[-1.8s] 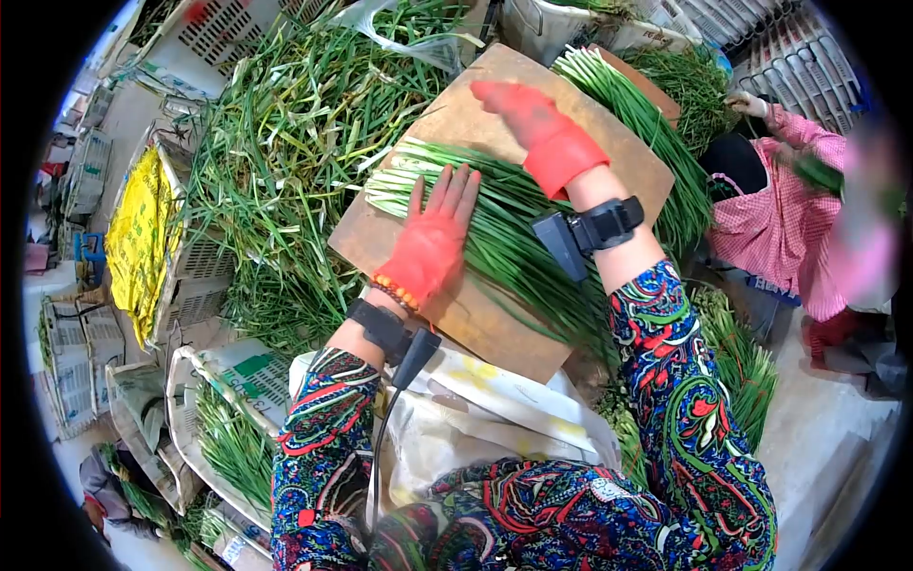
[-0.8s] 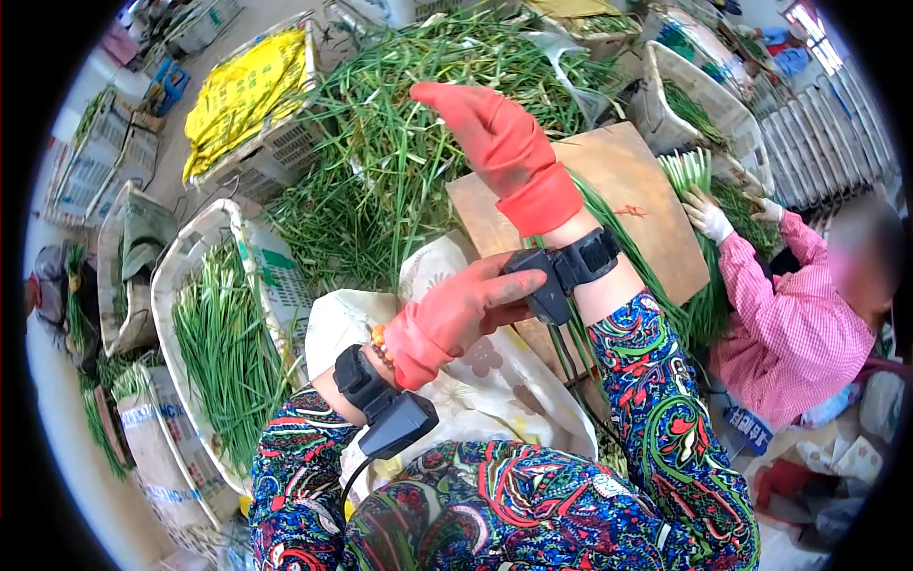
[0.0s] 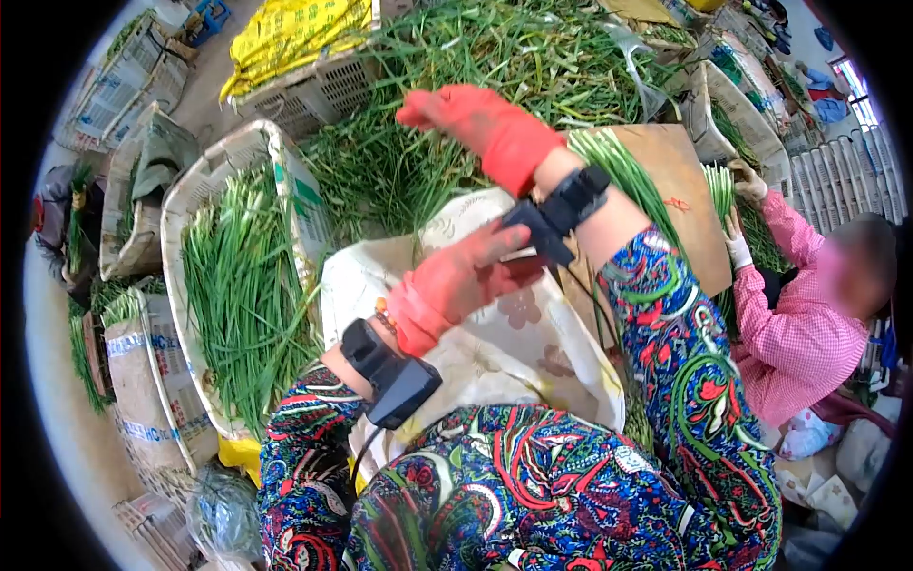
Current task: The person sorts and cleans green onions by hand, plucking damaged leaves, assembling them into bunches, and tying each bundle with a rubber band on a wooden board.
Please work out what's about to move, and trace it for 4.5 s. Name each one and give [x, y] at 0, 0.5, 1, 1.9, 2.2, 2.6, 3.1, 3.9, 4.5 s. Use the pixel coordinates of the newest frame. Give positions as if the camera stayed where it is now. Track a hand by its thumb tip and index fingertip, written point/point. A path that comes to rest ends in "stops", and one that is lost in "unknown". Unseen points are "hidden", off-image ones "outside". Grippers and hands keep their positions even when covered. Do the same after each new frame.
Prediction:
large bunch of green onions: hidden hidden hidden [253, 231] [234, 231] [201, 277] [208, 264] [115, 182] [300, 368]
left hand: [516, 227]/[539, 215] [218, 329]/[214, 310] [248, 246]/[221, 236] [250, 218]/[235, 214] [233, 227]/[222, 221] [218, 284]/[195, 271] [219, 294]/[197, 275] [214, 384]/[216, 357] [259, 397]/[340, 359]
right hand: [414, 105]/[415, 119] [303, 209]/[301, 187] [285, 259]/[280, 258] [287, 258]/[285, 263] [272, 228]/[268, 236] [213, 282]/[189, 232] [194, 256]/[193, 232] unknown

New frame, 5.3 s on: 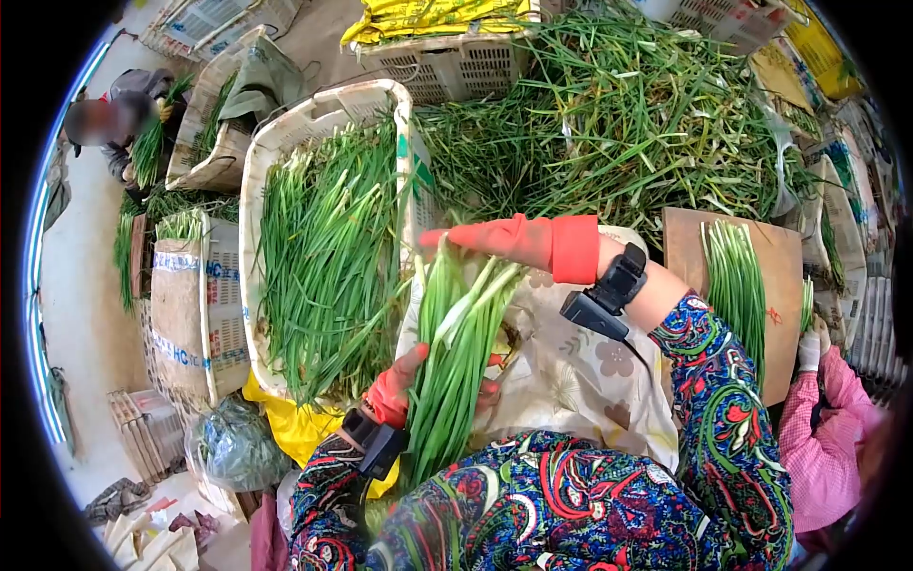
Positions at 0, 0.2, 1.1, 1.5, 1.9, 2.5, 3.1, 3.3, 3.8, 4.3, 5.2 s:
large bunch of green onions: [454, 357] [454, 363] [463, 229] [441, 304] [425, 333] [428, 309] [420, 320] [425, 318] [432, 313] [428, 315] [438, 309]
left hand: [416, 343]/[488, 356] [419, 350]/[487, 360] [476, 383]/[450, 305] [416, 429]/[415, 407] [401, 424]/[399, 406] [409, 410]/[407, 388] [408, 410]/[412, 400] [412, 409]/[414, 401] [414, 404]/[412, 390] [411, 406]/[409, 391] [407, 399]/[402, 367]
right hand: [461, 201]/[436, 209] [485, 191]/[461, 179] [448, 253]/[431, 250] [591, 165]/[514, 165] [503, 240]/[490, 251] [713, 26]/[695, 16] [514, 286]/[519, 296] [501, 273]/[489, 286] [548, 202]/[538, 179] [674, 105]/[661, 91] [493, 203]/[498, 197]

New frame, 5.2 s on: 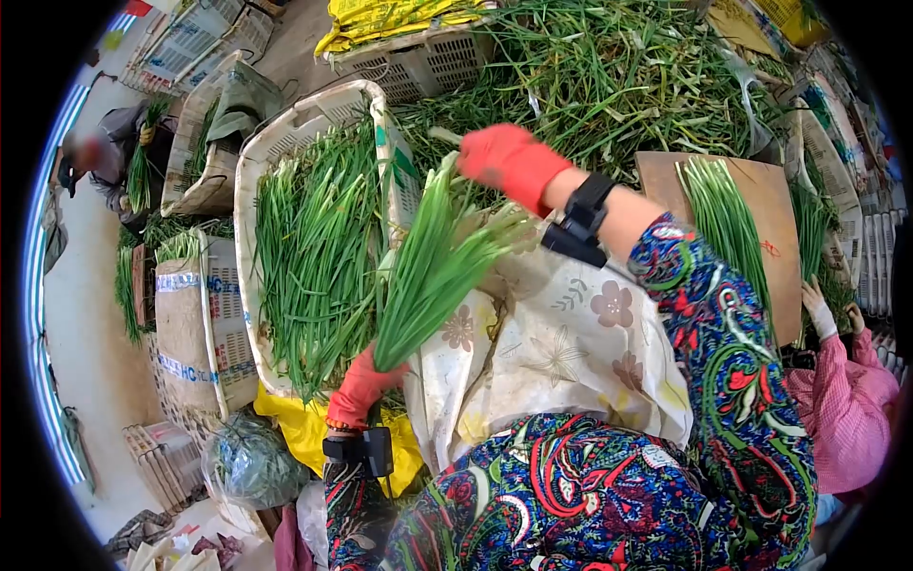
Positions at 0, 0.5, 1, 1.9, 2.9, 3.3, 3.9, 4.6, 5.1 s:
large bunch of green onions: [427, 278] [428, 282] [427, 282] [430, 282] [479, 324] [461, 338] [466, 348] [460, 349] [466, 340]
left hand: [404, 371]/[397, 341] [408, 369]/[393, 333] [414, 374]/[401, 341] [415, 368]/[405, 341] [450, 352]/[470, 308] [438, 396]/[473, 369] [461, 426]/[475, 380] [447, 388]/[442, 360] [453, 381]/[452, 354]
right hand: [461, 160]/[467, 157] [469, 229]/[466, 206] [604, 35]/[594, 32] [672, 67]/[649, 83] [500, 206]/[440, 224] [556, 169]/[518, 199] [525, 149]/[519, 152] [445, 284]/[462, 275] [481, 193]/[434, 156]

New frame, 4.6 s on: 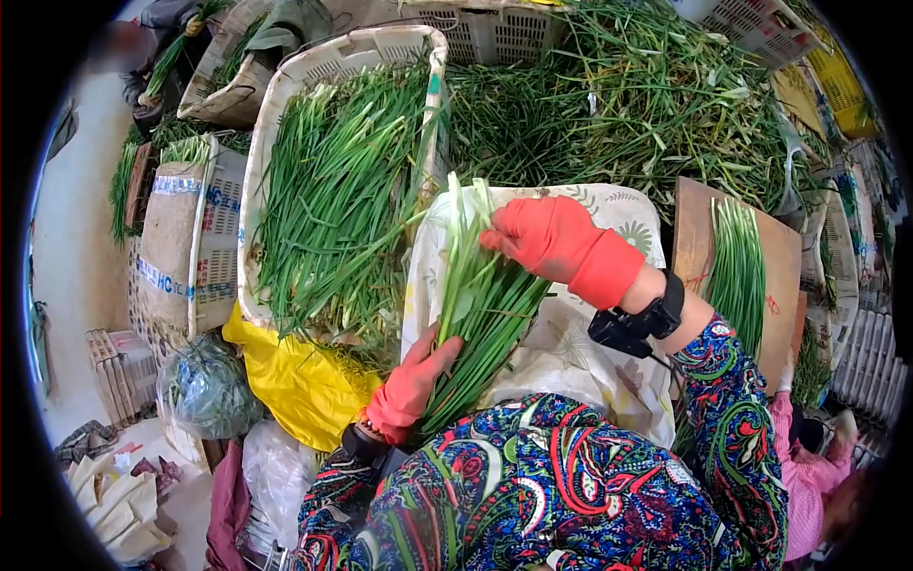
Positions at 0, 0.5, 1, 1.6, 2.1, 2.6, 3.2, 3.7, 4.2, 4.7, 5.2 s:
large bunch of green onions: [478, 314] [488, 307] [501, 325] [478, 317] [491, 313] [497, 322] [487, 307] [479, 318] [470, 299] [504, 295] [614, 80]
left hand: [458, 351]/[454, 322] [466, 345]/[467, 317] [491, 372]/[467, 300] [469, 351]/[462, 315] [450, 336]/[459, 316] [467, 345]/[471, 313] [459, 367]/[456, 314] [475, 360]/[457, 304] [449, 349]/[439, 297] [466, 325]/[484, 319] [359, 271]/[354, 249]
right hand: [488, 243]/[506, 239] [557, 163]/[527, 111] [476, 244]/[465, 236] [500, 317]/[523, 287] [598, 63]/[560, 66] [504, 269]/[504, 263] [647, 101]/[649, 71] [475, 276]/[474, 265] [591, 220]/[569, 235] [528, 163]/[482, 170] unknown

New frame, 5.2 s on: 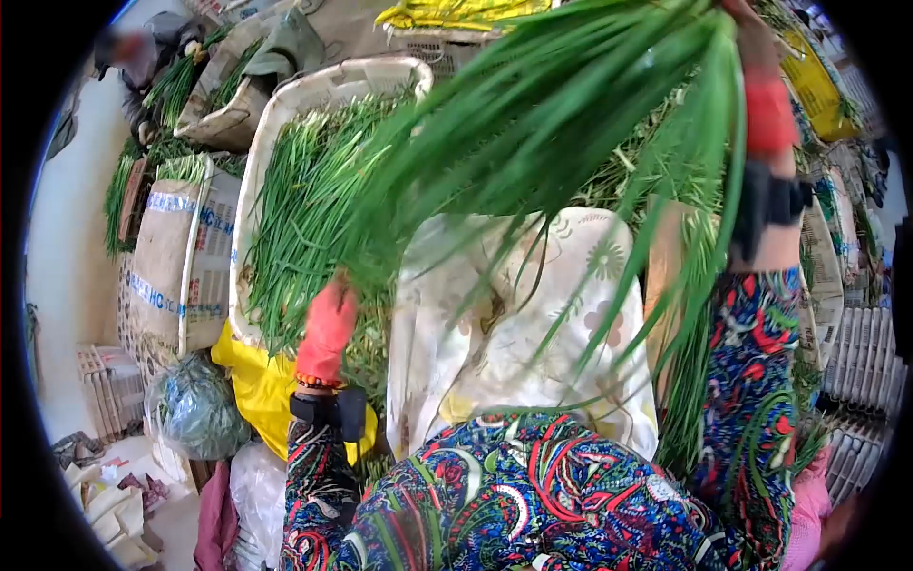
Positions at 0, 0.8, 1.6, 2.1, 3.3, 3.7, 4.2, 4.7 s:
large bunch of green onions: [571, 107] [435, 245] [420, 241] [433, 246] [469, 230] [459, 220] [742, 297] [801, 357]
left hand: [348, 290]/[344, 269] [429, 296]/[478, 305] [428, 310]/[455, 302] [438, 340]/[455, 325] [327, 284]/[331, 229] [317, 284]/[300, 216] [588, 199]/[686, 140] [680, 216]/[731, 214]
right hand: outside [423, 415]/[401, 376] [427, 359]/[389, 340] [478, 188]/[477, 198] [353, 317]/[290, 225] [406, 258]/[359, 172] [730, 307]/[749, 219] [795, 365]/[813, 347]

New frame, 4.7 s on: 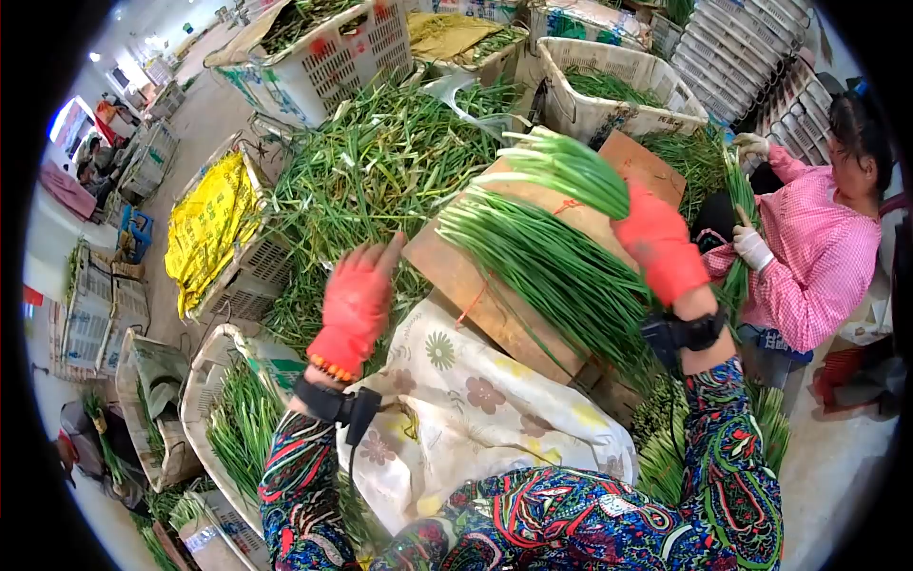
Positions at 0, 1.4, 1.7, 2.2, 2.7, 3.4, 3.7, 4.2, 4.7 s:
large bunch of green onions: [621, 200] [489, 263] hidden hidden hidden hidden hidden hidden hidden
small bunch of green onions: hidden hidden hidden [264, 459] [238, 472] [183, 444] [160, 385] [332, 457] [351, 441]
left hand: [382, 285]/[402, 235] [325, 416]/[290, 374] [286, 477]/[250, 465] [278, 454]/[242, 445] [249, 478]/[225, 473] [302, 492]/[278, 480] [239, 540]/[220, 535] [301, 500]/[365, 468] [322, 458]/[380, 434]
right hand: [622, 214]/[622, 175] [469, 267]/[458, 206] [348, 438]/[319, 420] [326, 411]/[311, 395] [272, 435]/[265, 420] [159, 420]/[153, 405] [126, 348]/[114, 332] [317, 451]/[292, 443] [307, 341]/[309, 354]

